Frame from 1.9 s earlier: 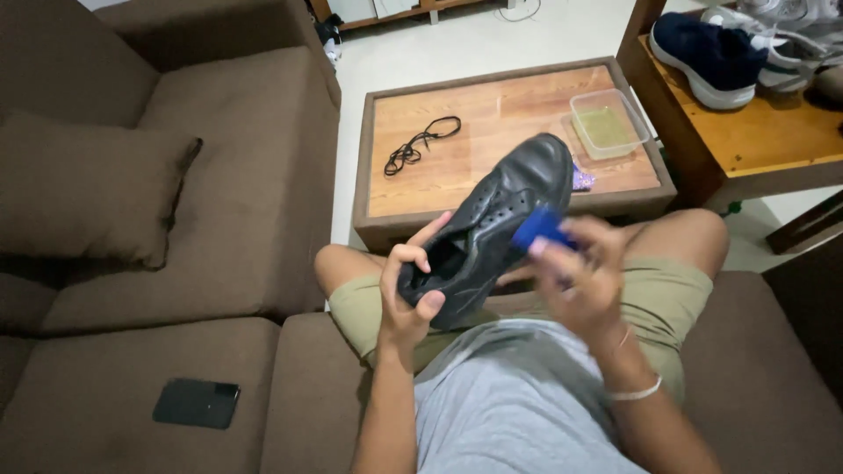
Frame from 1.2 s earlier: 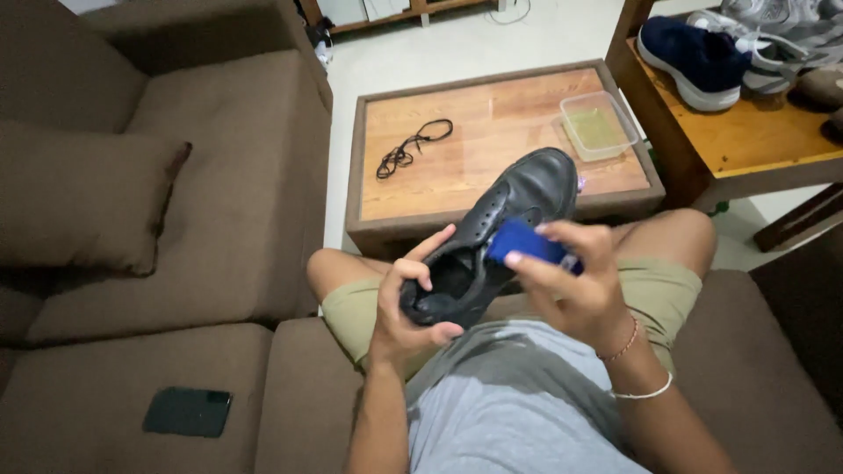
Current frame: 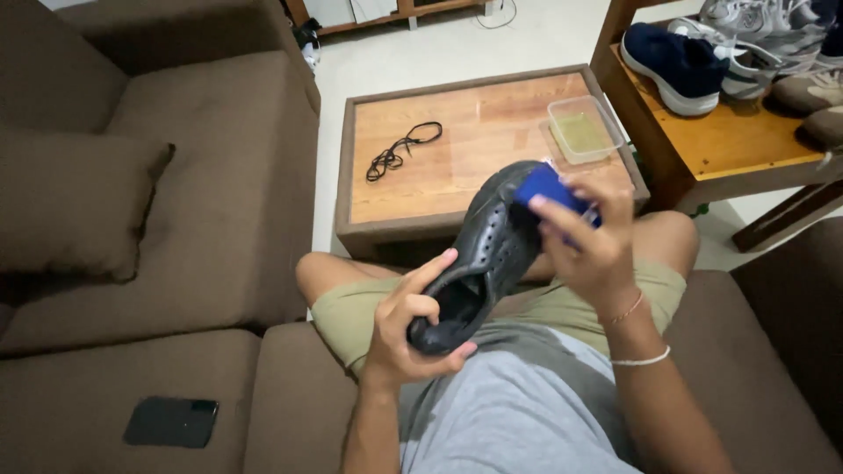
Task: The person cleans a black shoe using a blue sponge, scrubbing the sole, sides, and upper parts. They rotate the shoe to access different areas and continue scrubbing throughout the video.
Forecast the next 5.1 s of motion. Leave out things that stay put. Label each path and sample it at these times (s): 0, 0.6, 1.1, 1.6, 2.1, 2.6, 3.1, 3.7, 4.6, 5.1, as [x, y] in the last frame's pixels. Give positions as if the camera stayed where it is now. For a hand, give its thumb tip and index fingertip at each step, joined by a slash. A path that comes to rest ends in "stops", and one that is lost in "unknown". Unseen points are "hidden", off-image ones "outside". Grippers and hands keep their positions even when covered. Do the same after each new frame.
black leather shoe: [487, 254] [480, 254] [479, 254] [468, 240] [465, 234] [473, 224] [468, 222] [427, 203] [450, 199] [463, 207]
blue shoe sponge: [555, 198] [566, 193] [551, 200] [527, 242] [520, 240] [470, 291] [471, 263] [494, 203] hidden hidden
left hand: [476, 346]/[434, 327] [463, 343]/[423, 322] [468, 344]/[429, 326] [442, 313]/[408, 301] [400, 291]/[410, 282] [401, 275]/[411, 271] [404, 266]/[412, 265] [373, 239]/[382, 244] [386, 242]/[397, 245] [390, 249]/[402, 249]
right hand: [546, 218]/[536, 200] [552, 209]/[549, 186] [543, 224]/[531, 203] [517, 259]/[516, 237] [508, 256]/[508, 230] [467, 316]/[455, 299] [469, 284]/[455, 265] [494, 181]/[487, 188] [652, 302]/[638, 322] unknown

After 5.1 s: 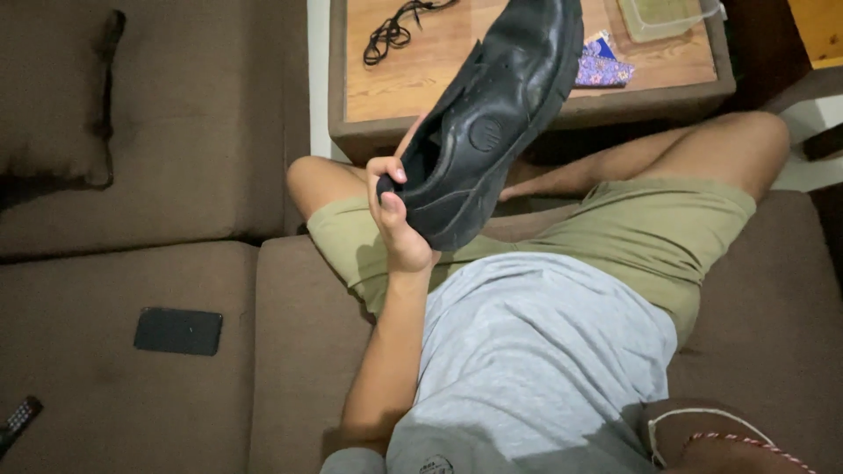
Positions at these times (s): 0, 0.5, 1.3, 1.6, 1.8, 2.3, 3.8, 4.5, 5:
black leather shoe: [487, 118] [484, 116] [455, 130] [468, 125] [495, 125] [495, 140] [514, 145] [485, 124] [480, 130]
blue shoe sponge: hidden hidden [579, 86] [636, 111] [517, 190] [578, 139] [502, 216] [517, 188] [490, 230]
left hand: [378, 185]/[399, 179] [377, 179]/[398, 174] [355, 195]/[380, 190] [385, 198]/[392, 187] [419, 215]/[412, 200] [414, 210]/[415, 203] [402, 216]/[413, 204] [368, 191]/[395, 189] [380, 197]/[400, 187]

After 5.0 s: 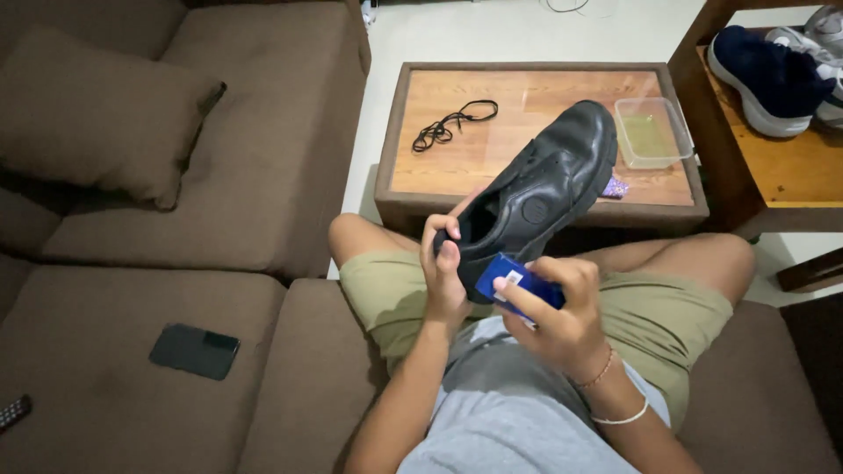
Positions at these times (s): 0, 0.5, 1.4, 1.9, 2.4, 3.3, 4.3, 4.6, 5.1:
black leather shoe: [529, 200] [532, 207] [557, 207] [570, 214] [586, 213] [575, 228] [540, 215] stops
blue shoe sponge: [518, 287] [569, 232] [606, 223] [599, 240] [600, 229] [645, 169] [645, 214] [648, 200] [626, 236]
left hand: [451, 234]/[458, 235] [461, 246]/[462, 245] [548, 305]/[493, 268] [560, 310]/[515, 295] [566, 303]/[532, 312] [560, 307]/[520, 315] [480, 275]/[446, 272] stops
right hand: [503, 301]/[498, 286] [554, 243]/[562, 214] [591, 236]/[605, 208] [581, 255]/[595, 227] [575, 248]/[578, 224] [627, 178]/[635, 149] [621, 233]/[645, 200] [622, 217]/[637, 186] [599, 254]/[614, 228]

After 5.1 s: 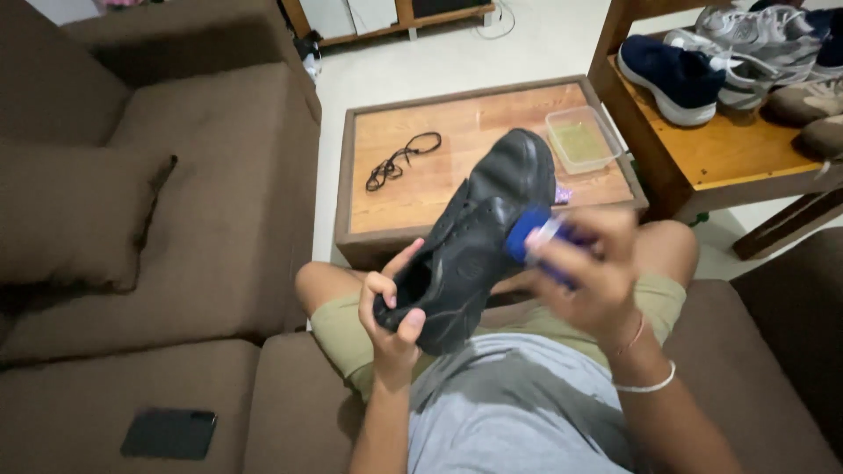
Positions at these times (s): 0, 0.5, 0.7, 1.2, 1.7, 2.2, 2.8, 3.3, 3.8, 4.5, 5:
black leather shoe: [469, 242] [472, 246] [477, 254] [483, 247] [473, 244] [463, 240] [460, 232] [464, 237] [474, 226] [471, 236] [472, 239]
blue shoe sponge: [545, 245] [538, 264] [588, 196] [563, 227] [546, 254] [515, 276] [534, 217] [528, 231] [503, 258] [568, 182] [564, 196]
left hand: [418, 309]/[391, 306] [415, 310]/[392, 306] [424, 319]/[394, 312] [449, 328]/[405, 326] [427, 315]/[394, 316] [412, 310]/[385, 310] [419, 293]/[393, 304] [426, 299]/[396, 307] [453, 306]/[414, 312] [435, 316]/[401, 316] [437, 322]/[401, 319]
right hand: [526, 265]/[533, 240] [529, 285]/[520, 279] [572, 210]/[576, 177] [549, 247]/[551, 220] [526, 278]/[527, 253] [504, 300]/[498, 287] [521, 226]/[529, 193] [512, 248]/[522, 214] [489, 276]/[486, 248] [554, 193]/[568, 159] [544, 211]/[558, 178]

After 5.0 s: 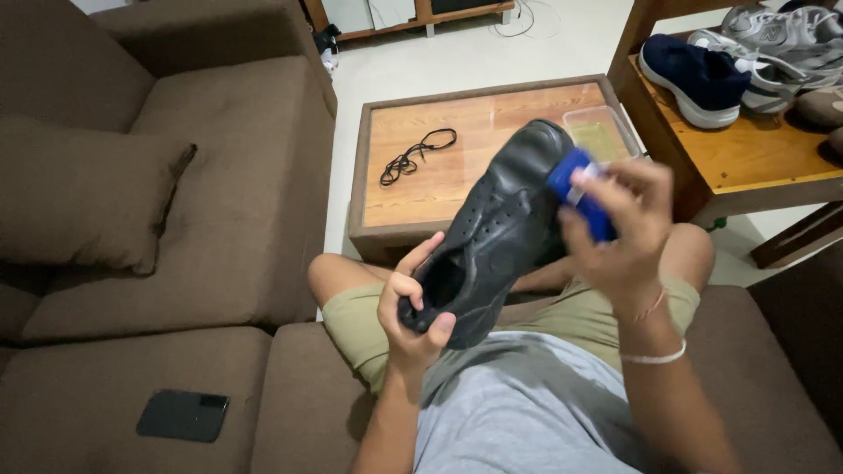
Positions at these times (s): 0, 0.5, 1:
blue shoe sponge: [584, 192] [596, 167] [565, 170]
left hand: [453, 313]/[417, 310] [510, 333]/[463, 334] [506, 327]/[455, 333]
right hand: [563, 208]/[578, 174] [576, 176]/[587, 141] [549, 183]/[557, 153]

